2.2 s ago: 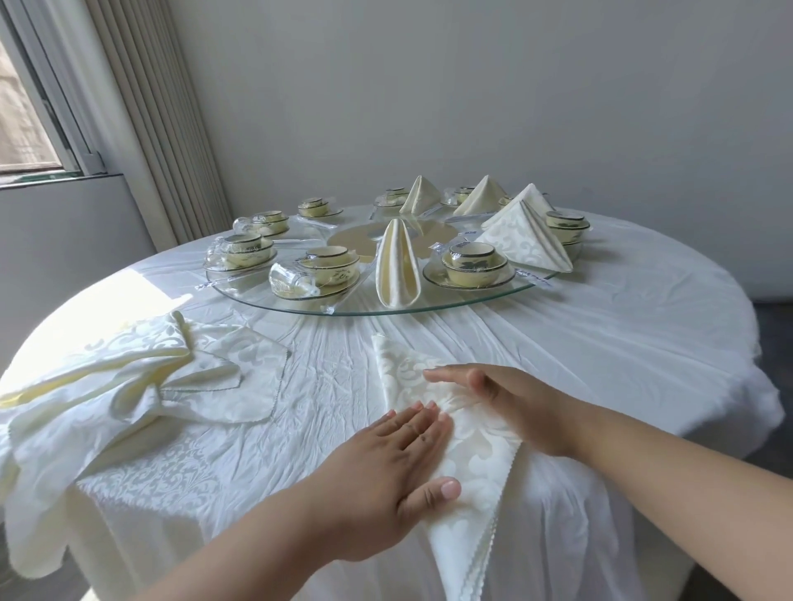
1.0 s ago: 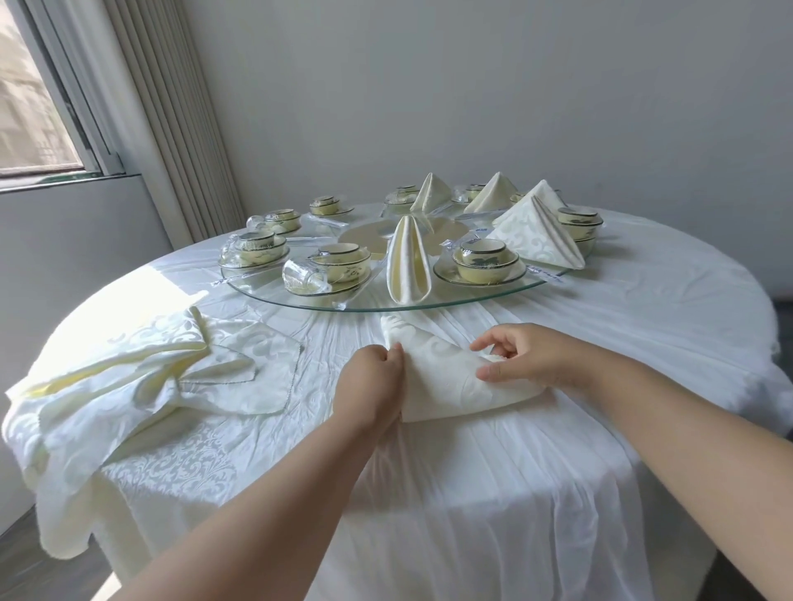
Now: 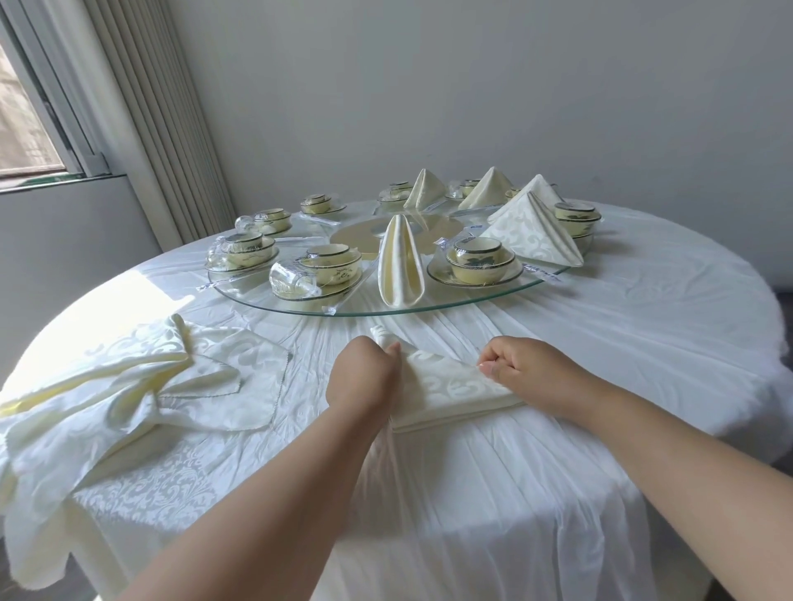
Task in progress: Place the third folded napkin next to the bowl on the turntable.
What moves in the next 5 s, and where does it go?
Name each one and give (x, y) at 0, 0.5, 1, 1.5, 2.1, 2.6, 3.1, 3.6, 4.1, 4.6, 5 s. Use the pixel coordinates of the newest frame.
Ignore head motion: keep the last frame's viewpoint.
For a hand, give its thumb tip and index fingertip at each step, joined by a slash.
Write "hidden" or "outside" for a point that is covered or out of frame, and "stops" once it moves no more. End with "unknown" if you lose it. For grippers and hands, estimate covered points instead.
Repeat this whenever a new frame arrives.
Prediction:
folded cream patterned napkin: (436, 387) (442, 389) (450, 386) (435, 384) (421, 395) (410, 369) (429, 386) (422, 375) (424, 366) (424, 306) (416, 314)
left hand: (389, 340)/(378, 366) (403, 335)/(398, 339) (447, 392)/(417, 347) (446, 396)/(415, 347) (393, 352)/(391, 329) (442, 420)/(446, 379) (393, 432)/(415, 395) (406, 399)/(405, 397) (416, 372)/(410, 370) (264, 278)/(261, 303) (280, 286)/(272, 299)
right hand: (480, 364)/(480, 371) (479, 367)/(482, 377) (496, 295)/(530, 328) (431, 335)/(414, 336) (446, 417)/(424, 370) (433, 433)/(422, 376) (492, 439)/(466, 372) (437, 444)/(445, 398) (433, 368)/(451, 370) (443, 302)/(490, 317) (445, 312)/(454, 321)

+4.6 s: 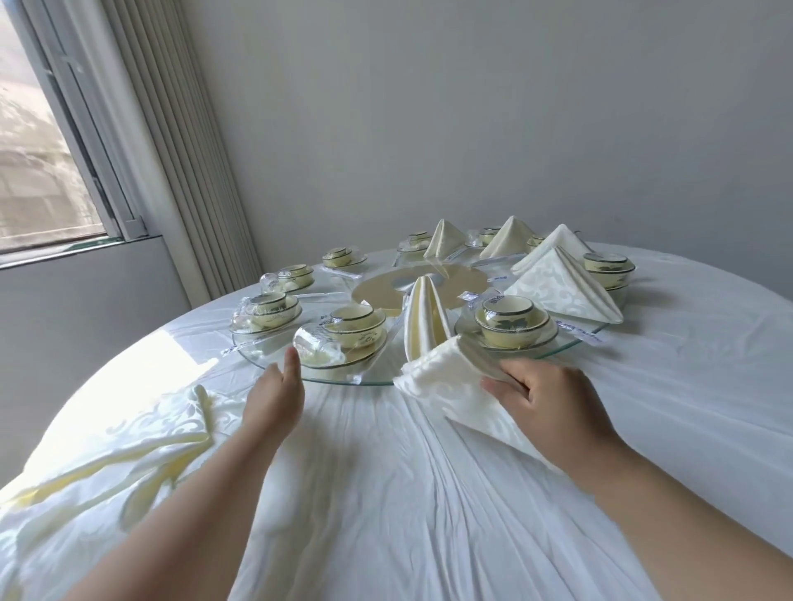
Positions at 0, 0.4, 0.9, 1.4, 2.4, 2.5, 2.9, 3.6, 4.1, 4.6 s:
folded cream patterned napkin: (461, 387) (452, 394) (468, 370) (471, 354) (418, 326) (414, 330) (420, 328) (428, 315) (435, 323) (429, 322)
left hand: (289, 350)/(285, 372) (305, 355)/(296, 364) (350, 354)/(335, 384) (380, 342)/(385, 379) (410, 372)/(399, 418) (413, 374)/(412, 407) (413, 369)/(411, 403) (428, 319)/(441, 333) (420, 328)/(429, 365) (419, 328)/(433, 366)
right hand: (481, 381)/(537, 401) (484, 394)/(494, 402) (501, 376)/(538, 409) (503, 363)/(525, 389) (424, 314)/(434, 320) (421, 315)/(430, 320) (421, 312)/(433, 315) (447, 340)/(442, 332) (444, 320)/(465, 364) (440, 322)/(439, 352)

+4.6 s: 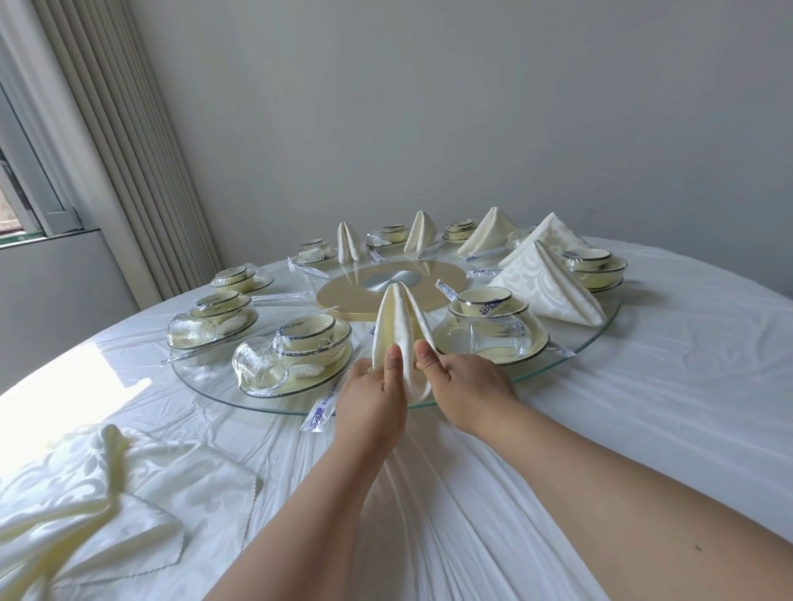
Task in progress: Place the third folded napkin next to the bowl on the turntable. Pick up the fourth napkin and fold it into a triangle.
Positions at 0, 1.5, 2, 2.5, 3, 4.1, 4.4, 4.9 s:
cream floral cloth napkin: (52, 520) (52, 520) outside (162, 543) (344, 588) (405, 579) (380, 584) (413, 499)
left hand: (389, 344)/(408, 387) (188, 464)/(193, 469) (57, 509)/(47, 538) (406, 485)/(399, 532) (293, 598)/outside (275, 404)/(263, 418) (183, 568)/(159, 565) (325, 326)/(314, 381)
right hand: (416, 338)/(414, 371) (330, 507)/(342, 547) (342, 514)/(344, 512) (465, 359)/(439, 402) outside (437, 440)/(458, 438) (350, 533)/(383, 525) (517, 427)/(590, 470)

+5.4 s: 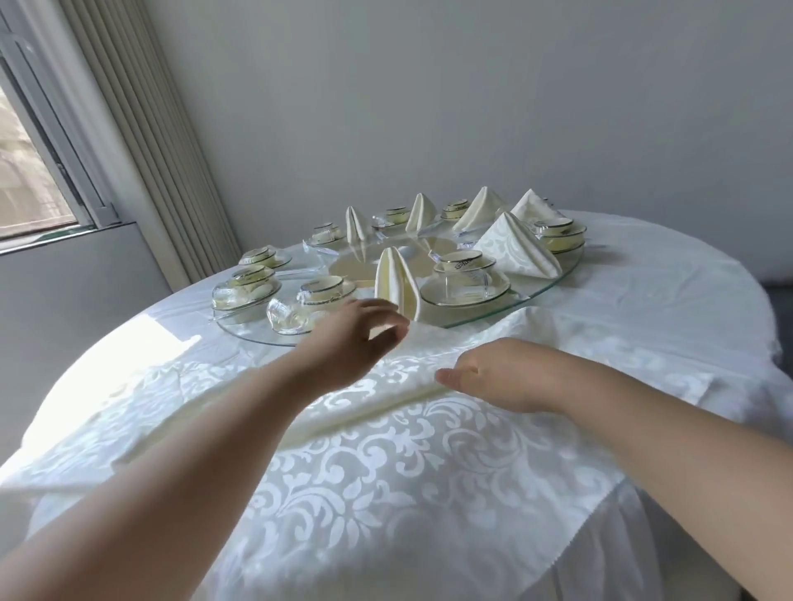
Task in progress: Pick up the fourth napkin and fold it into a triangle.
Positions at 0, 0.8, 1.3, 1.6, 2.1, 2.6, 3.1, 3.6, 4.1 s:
cream floral cloth napkin: (421, 440) (425, 456) (432, 472) (425, 477) (428, 479) (412, 495) (402, 484) (390, 493) (395, 530)
left hand: (402, 326)/(410, 324) (379, 551)/(368, 552) (395, 560)/(380, 548) (394, 555)/(377, 547) (391, 549)/(376, 541) (382, 557)/(380, 541) (371, 487)/(355, 511) (358, 473)/(351, 509) (335, 537)/(277, 547)
right hand: (433, 368)/(472, 390) (413, 585)/(405, 546) outside/(416, 582) (466, 587)/(416, 566) outside/(431, 568) (436, 557)/(450, 541) (407, 471)/(411, 439) (380, 454)/(398, 461) (432, 488)/(444, 511)

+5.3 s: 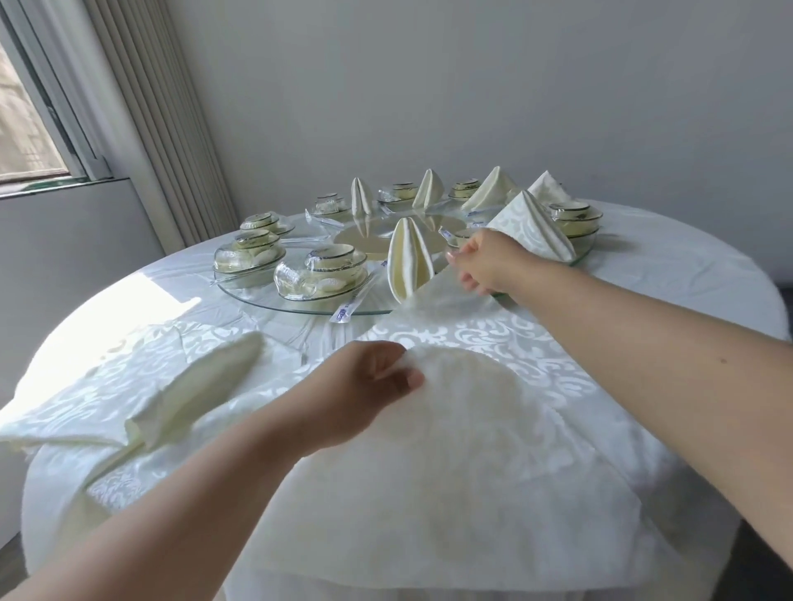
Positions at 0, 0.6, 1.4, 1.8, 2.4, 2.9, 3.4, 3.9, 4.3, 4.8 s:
cream floral cloth napkin: (458, 415) (466, 401) (460, 393) (470, 387) (468, 344) (440, 372) (457, 384) (432, 374) (419, 396) (376, 404)
left hand: (419, 369)/(378, 385) (394, 328)/(380, 335) (388, 319)/(381, 328) (395, 308)/(385, 316) (369, 244)/(355, 263) (362, 251)/(346, 263) (450, 373)/(449, 353) (477, 448)/(476, 388) (397, 454)/(401, 400) (297, 471)/(313, 419)
right hand: (443, 251)/(458, 261) (483, 293)/(501, 302) (472, 291)/(488, 295) (479, 276)/(491, 272) (513, 166)/(521, 176) (477, 179)/(487, 187) (444, 265)/(449, 271) (455, 367)/(449, 338) (475, 397)/(468, 359) (367, 422)/(381, 355)

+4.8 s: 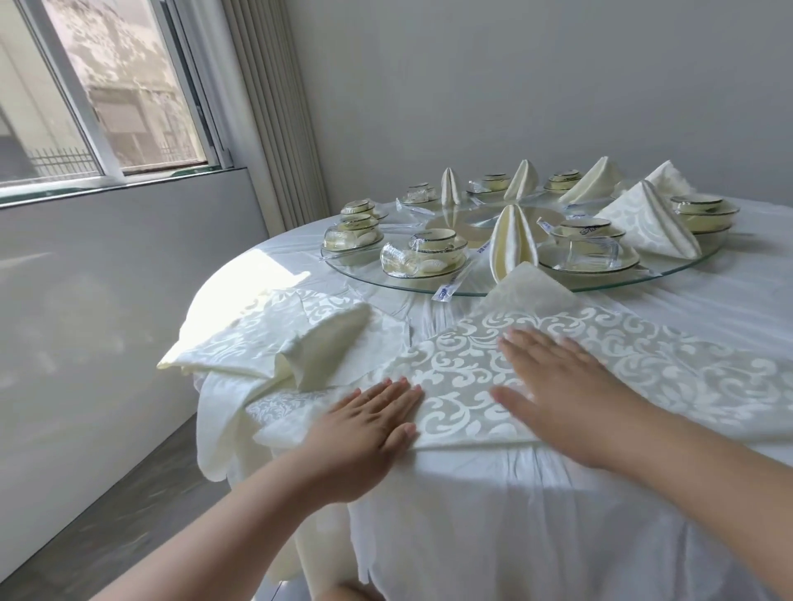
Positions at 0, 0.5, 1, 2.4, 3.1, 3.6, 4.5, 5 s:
cream floral cloth napkin: (489, 372) (498, 371) (508, 368) (579, 378) (585, 389) (574, 388) (584, 407) (596, 405)
left hand: (414, 420)/(426, 380) (338, 473)/(365, 405) (315, 368)/(319, 357) (464, 323)/(452, 325) (461, 318)/(452, 323) (464, 298)/(446, 288) (538, 390)/(492, 334) (539, 392)/(493, 337)
right hand: (487, 383)/(494, 329) (431, 478)/(414, 396) (403, 440)/(414, 423) (575, 391)/(511, 383) (496, 394)/(471, 364) (520, 474)/(492, 419) (589, 327)/(602, 324) (726, 368)/(748, 370)

